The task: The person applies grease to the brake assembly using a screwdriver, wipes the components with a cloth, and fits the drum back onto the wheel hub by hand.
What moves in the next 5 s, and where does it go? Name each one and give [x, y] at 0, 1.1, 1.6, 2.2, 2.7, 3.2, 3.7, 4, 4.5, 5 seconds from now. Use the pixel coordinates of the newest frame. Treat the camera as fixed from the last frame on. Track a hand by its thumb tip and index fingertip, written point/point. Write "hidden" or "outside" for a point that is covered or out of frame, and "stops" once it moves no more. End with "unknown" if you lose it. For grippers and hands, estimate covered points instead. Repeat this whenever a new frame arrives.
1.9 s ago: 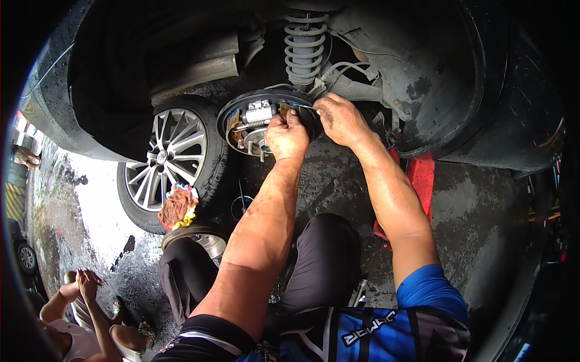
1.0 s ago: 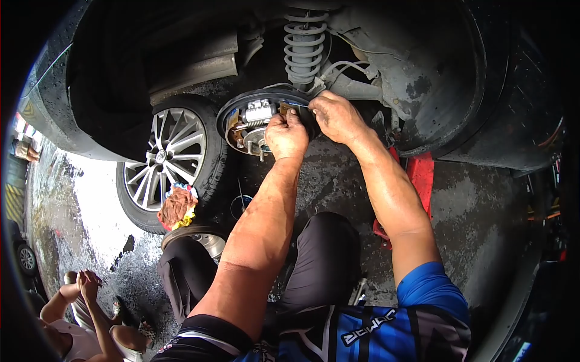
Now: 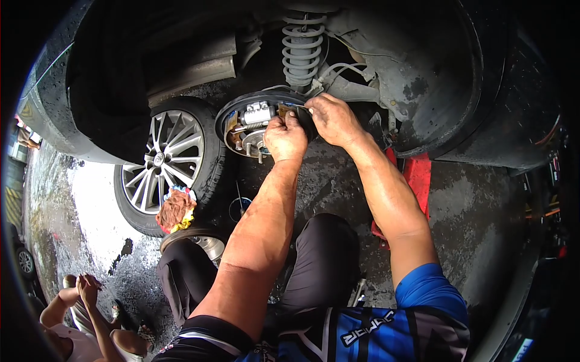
right hand: [315, 108]/[309, 103] [307, 118]/[300, 110] [312, 115]/[307, 109] [307, 113]/[302, 107] [308, 115]/[304, 111] [311, 116]/[306, 111] [310, 114]/[306, 110] [313, 113]/[308, 110] [309, 115]/[304, 109] [317, 115]/[310, 107]

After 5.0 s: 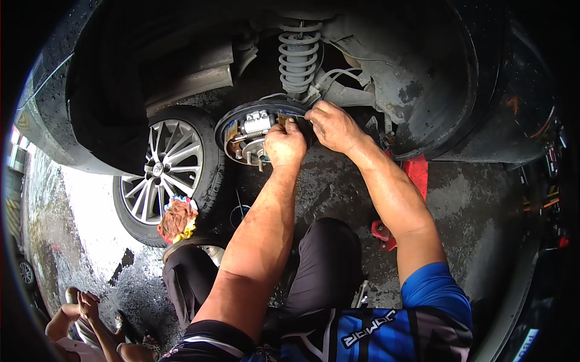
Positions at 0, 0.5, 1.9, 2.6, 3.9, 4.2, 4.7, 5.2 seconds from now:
multicoloured cloth rag: [178, 220] [178, 220] [178, 220] [178, 220] [178, 220] [178, 220] [183, 218] [176, 207]
thin grease applicator stick: [295, 114] hidden [297, 115] [297, 114] [323, 133] [312, 153] [244, 194] [234, 195]
left hand: [291, 117]/[290, 131] [292, 119]/[290, 130] [293, 119]/[290, 131] [292, 119]/[289, 130] [293, 122]/[288, 129] [237, 172]/[236, 169] [174, 215]/[172, 211] [159, 196]/[165, 193]

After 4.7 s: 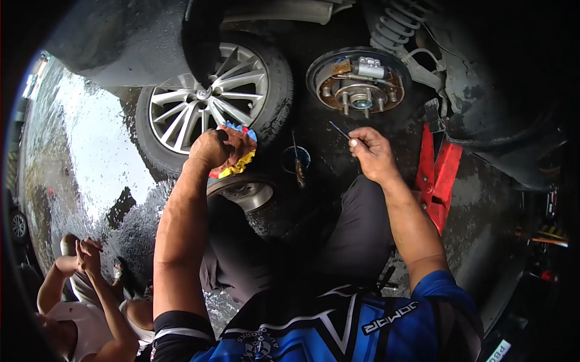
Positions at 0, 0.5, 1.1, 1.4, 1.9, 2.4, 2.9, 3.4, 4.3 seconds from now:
multicoloured cloth rag: [235, 149] [237, 134] [291, 164] [287, 151] [283, 140] [313, 135] [326, 102] [338, 104] [252, 121]
thin grease applicator stick: [342, 132] [335, 131] [297, 132] [300, 127] hidden hidden hidden hidden hidden
brown-handled screwdriver: [297, 163] [297, 163] [297, 163] [297, 163] [297, 163] [297, 163] [297, 163] [297, 163] [318, 145]
left hand: [232, 144]/[226, 139] [227, 116]/[233, 113] [295, 140]/[298, 144] [292, 130]/[295, 132] [279, 113]/[287, 110] [308, 106]/[314, 97] [326, 67]/[321, 67] [326, 71]/[325, 73] [234, 93]/[243, 86]
right hand: [352, 140]/[350, 134] [346, 140]/[343, 133] [300, 158]/[303, 141] [303, 154]/[309, 133] [331, 147]/[342, 142] [321, 115]/[314, 108] [338, 88]/[341, 73] [345, 72]/[341, 64] [317, 154]/[324, 144]

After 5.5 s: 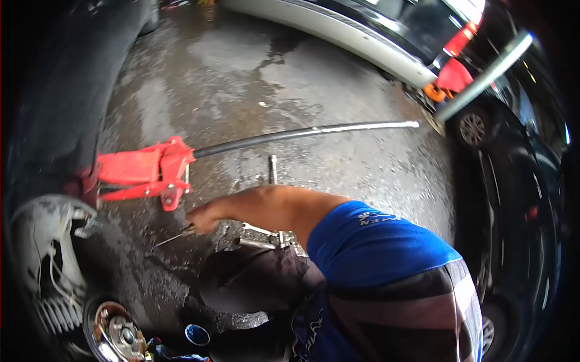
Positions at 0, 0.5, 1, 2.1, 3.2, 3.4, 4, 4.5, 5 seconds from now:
multicoloured cloth rag: [170, 353] [164, 303] [180, 312] [102, 303] [95, 334] [94, 335] [95, 348] [93, 341] [92, 334]
left hand: [151, 334]/[154, 327] [160, 298]/[165, 303] [159, 302]/[163, 301] [129, 345]/[127, 339] outside/[142, 357] stops
right hand: [200, 230]/[202, 227] [359, 179]/[365, 183] [295, 205]/[298, 199] [89, 321]/[87, 317] [89, 335]/[86, 332] [90, 334]/[88, 333] [92, 344]/[91, 345] [91, 336]/[89, 338] [89, 334]/[83, 329]

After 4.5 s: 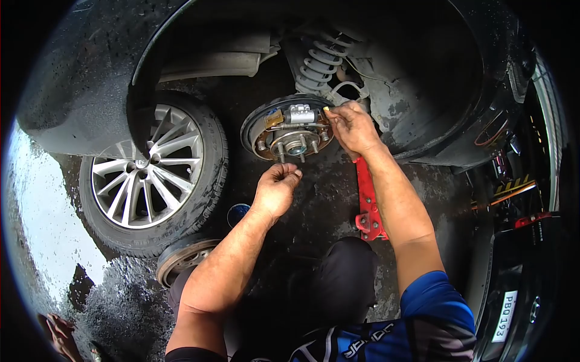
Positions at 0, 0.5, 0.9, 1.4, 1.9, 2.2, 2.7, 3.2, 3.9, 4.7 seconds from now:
multicoloured cloth rag: [329, 112] [327, 113] [323, 113] [336, 160] [309, 165] [306, 171] [260, 167] [264, 119] [275, 117] [280, 118]
left hand: [300, 170]/[297, 169] [292, 167]/[290, 166] [292, 166]/[290, 165] [301, 171]/[297, 167] [300, 165]/[292, 151] [299, 169]/[295, 155] [263, 134]/[261, 134] [276, 116]/[262, 117] [284, 112]/[266, 108] [276, 126]/[274, 118]
right hand: [338, 117]/[334, 109] [332, 111]/[335, 106] [330, 112]/[330, 106] [346, 138]/[352, 133] [335, 151]/[338, 145] [317, 166]/[311, 162] [264, 155]/[273, 143] [270, 162]/[274, 147] [280, 157]/[284, 144] [282, 157]/[285, 144]

